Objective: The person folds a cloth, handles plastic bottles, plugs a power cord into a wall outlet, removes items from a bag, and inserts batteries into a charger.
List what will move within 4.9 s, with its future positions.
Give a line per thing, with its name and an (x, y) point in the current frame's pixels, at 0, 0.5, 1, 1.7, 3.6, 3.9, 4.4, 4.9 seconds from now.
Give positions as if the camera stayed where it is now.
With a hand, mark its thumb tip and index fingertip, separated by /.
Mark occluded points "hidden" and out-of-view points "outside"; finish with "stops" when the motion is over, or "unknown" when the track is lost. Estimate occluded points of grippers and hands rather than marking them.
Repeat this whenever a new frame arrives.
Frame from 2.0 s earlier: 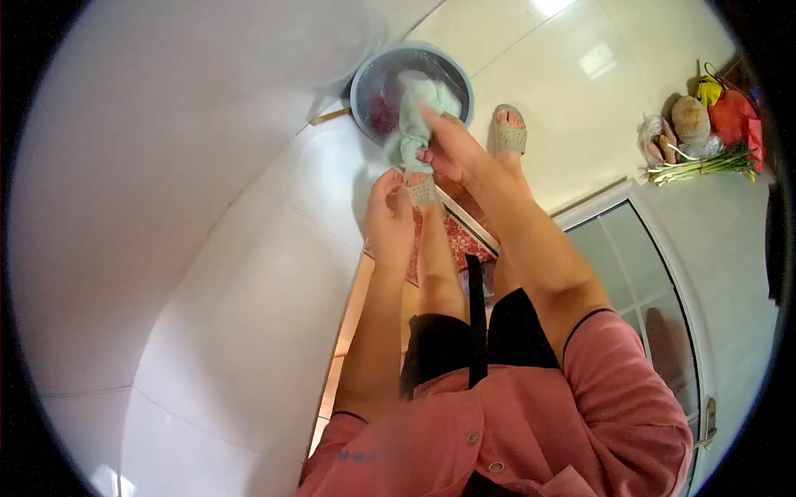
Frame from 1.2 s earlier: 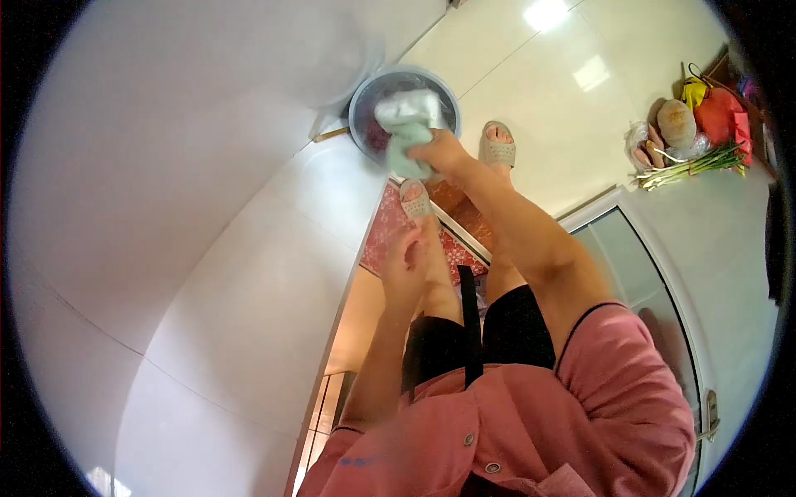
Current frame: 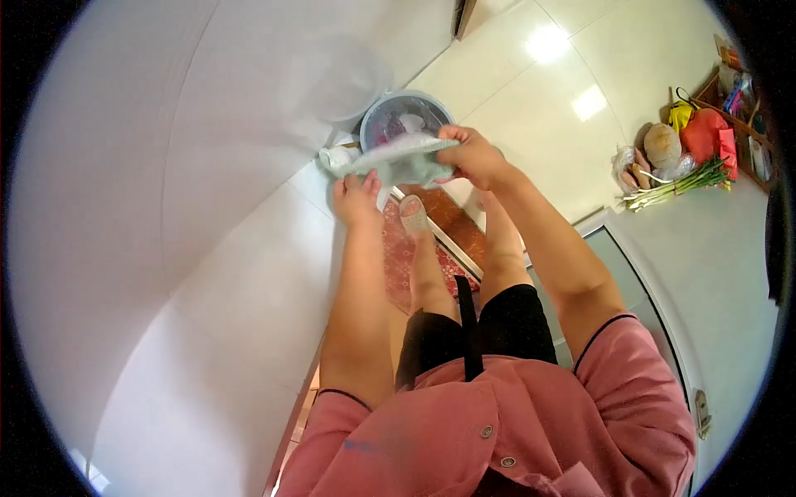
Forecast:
light green cloth: (396, 158) (409, 146) (419, 137) (420, 161) (449, 223) (412, 237) (444, 271) (464, 305)
left hand: (352, 175)/(353, 172) (372, 164)/(371, 162) (383, 155)/(385, 158) (389, 161)/(388, 163) (370, 239)/(367, 224) (342, 267)/(345, 244) (368, 286)/(355, 265) (460, 331)/(448, 303)
right hand: (440, 168)/(435, 156) (456, 144)/(447, 131) (473, 148)/(457, 141) (476, 167)/(467, 164) (533, 236)/(528, 223) (546, 234)/(536, 222) (562, 248)/(552, 207) (477, 342)/(469, 271)

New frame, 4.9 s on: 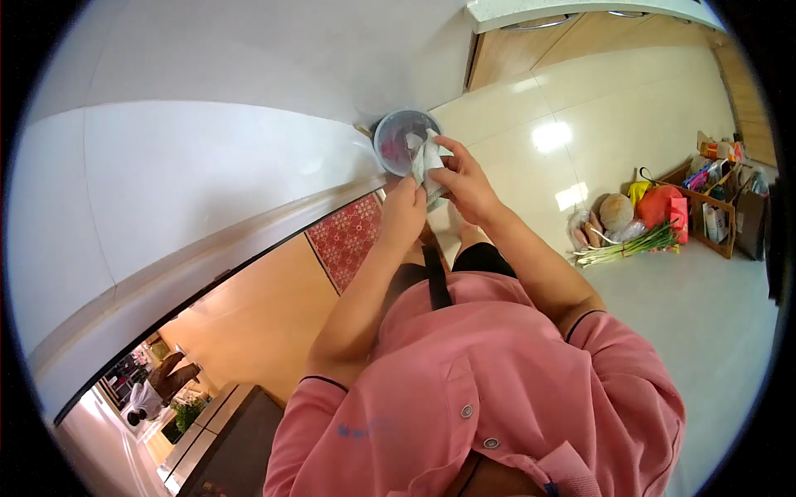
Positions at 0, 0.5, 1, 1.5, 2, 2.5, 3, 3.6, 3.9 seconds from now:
light green cloth: (428, 164) (411, 143) (434, 190) (413, 184) (420, 156) (422, 183) (421, 234) (399, 216) (392, 163)
left hand: (421, 190)/(417, 174) (428, 188)/(406, 152) (418, 188)/(404, 159) (381, 165)/(384, 159) (435, 192)/(424, 168) (433, 222)/(407, 195) (408, 250)/(401, 234) (394, 237)/(374, 224) (378, 243)/(367, 229)
right hand: (432, 174)/(435, 145) (430, 172)/(424, 149) (432, 171)/(419, 160) (461, 167)/(438, 153) (432, 160)/(414, 160) (427, 164)/(418, 158) (403, 224)/(396, 221) (400, 220)/(399, 206) (392, 183)/(397, 156)

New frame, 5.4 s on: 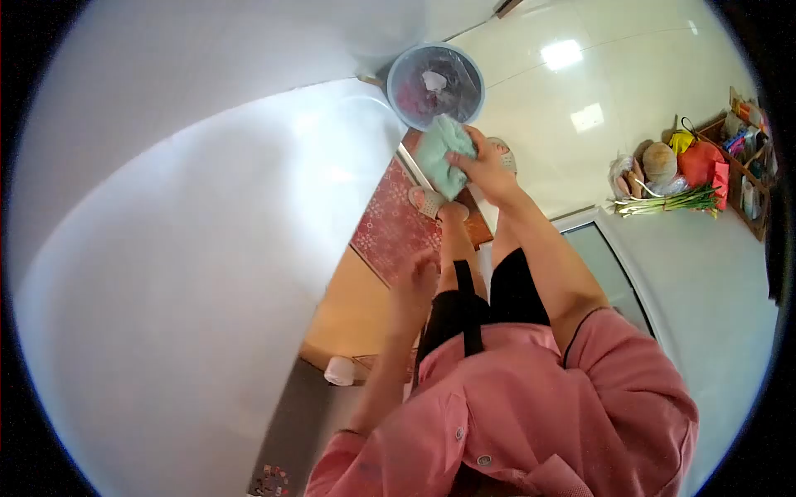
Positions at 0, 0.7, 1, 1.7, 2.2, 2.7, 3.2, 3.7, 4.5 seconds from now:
light green cloth: (443, 154) (534, 185) (477, 308) (323, 368) (293, 404) (271, 395) (247, 393) (221, 390) (209, 384)
left hand: (432, 265)/(433, 253) (472, 201)/(481, 185) (458, 312)/(453, 279) (324, 377)/(311, 358) (292, 413)/(291, 401) (269, 406)/(272, 398) (249, 398)/(248, 393) (221, 395)/(222, 391) (207, 391)/(207, 390)
right hand: (450, 154)/(453, 133) (560, 184)/(537, 146) (502, 324)/(475, 259) (318, 374)/(305, 350) (275, 401)/(284, 394) (264, 389)/(271, 386) (241, 391)/(247, 393) (215, 384)/(220, 386) (206, 378)/(209, 376)

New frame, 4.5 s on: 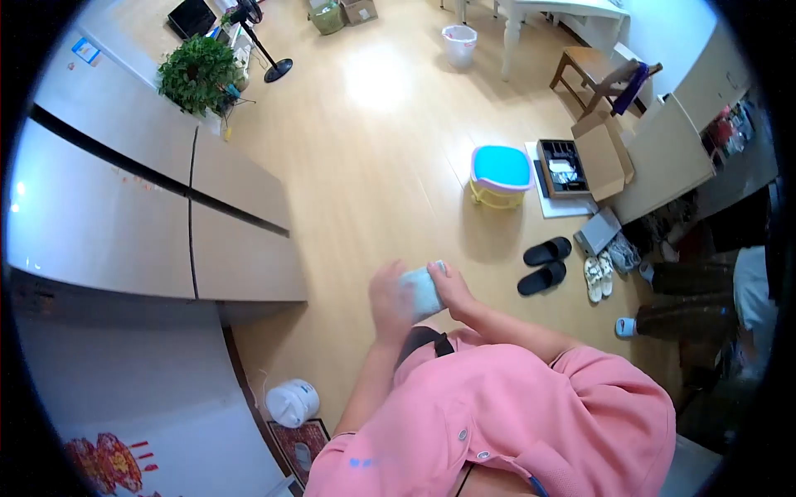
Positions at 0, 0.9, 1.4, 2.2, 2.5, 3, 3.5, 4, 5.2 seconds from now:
light green cloth: (422, 291) (336, 77) (328, 35) outside outside outside outside outside outside
left hand: (405, 282)/(396, 267) (335, 77)/(334, 81) (329, 39)/(325, 40) outside/(324, 1) outside outside outside outside outside
right hand: (430, 265)/(426, 271) (342, 60)/(348, 70) (326, 28)/(330, 33) outside outside outside outside outside outside

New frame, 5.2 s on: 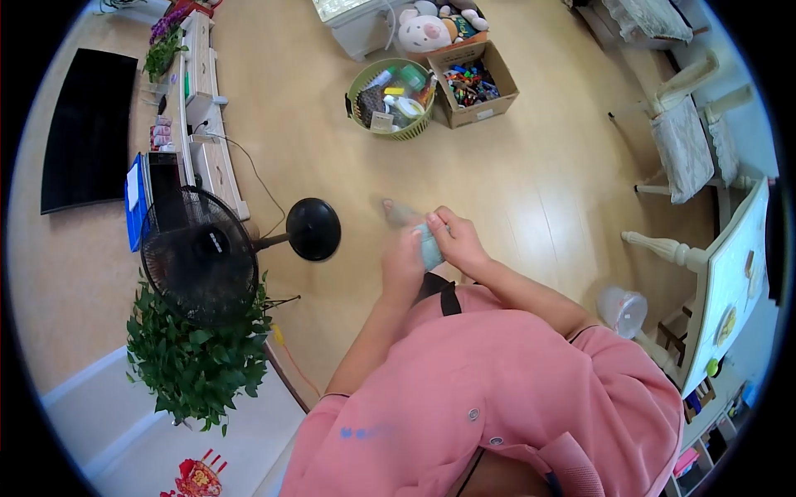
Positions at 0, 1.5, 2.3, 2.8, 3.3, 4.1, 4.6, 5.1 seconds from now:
light green cloth: (429, 246) (322, 120) (273, 67) (240, 45) (237, 14) outside outside outside
left hand: (416, 234)/(416, 231) (213, 64)/(218, 67) (192, 25)/(197, 27) outside outside outside outside outside
right hand: (429, 217)/(432, 224) (217, 55)/(227, 57) (193, 18)/(201, 13) outside outside outside outside outside

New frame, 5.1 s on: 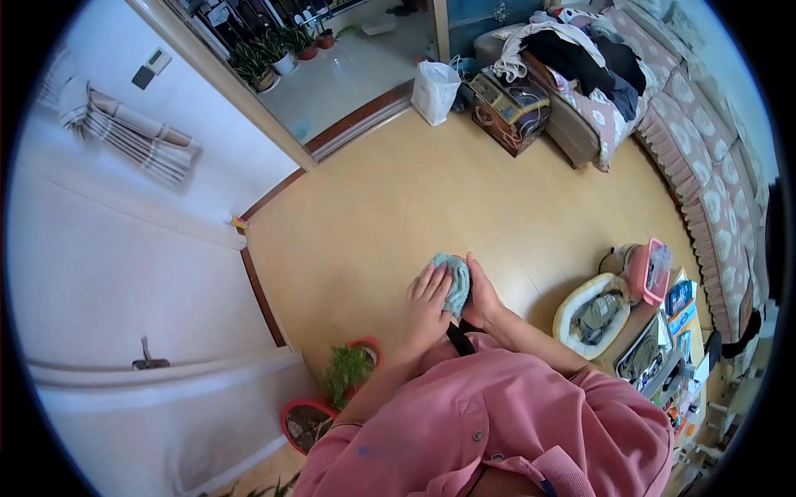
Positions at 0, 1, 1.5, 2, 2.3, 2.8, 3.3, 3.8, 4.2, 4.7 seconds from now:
light green cloth: (453, 282) (380, 165) (362, 118) (338, 115) (309, 121) (302, 130) stops
left hand: (449, 301)/(447, 271) (330, 76)/(332, 80) (295, 61)/(294, 61) (276, 68)/(276, 70) (278, 73)/(278, 75) (274, 58)/(272, 61) (289, 46)/(285, 46) (316, 40)/(325, 43) (320, 86)/(320, 91) (366, 83)/(367, 90)
right hand: (459, 261)/(445, 260) (339, 72)/(348, 70) (313, 50)/(316, 49) (293, 54)/(293, 55) (280, 65)/(274, 66) (281, 72)/(287, 77) (268, 32)/(261, 33) (344, 59)/(348, 59) (358, 65)/(359, 66) (412, 75)/(415, 77)

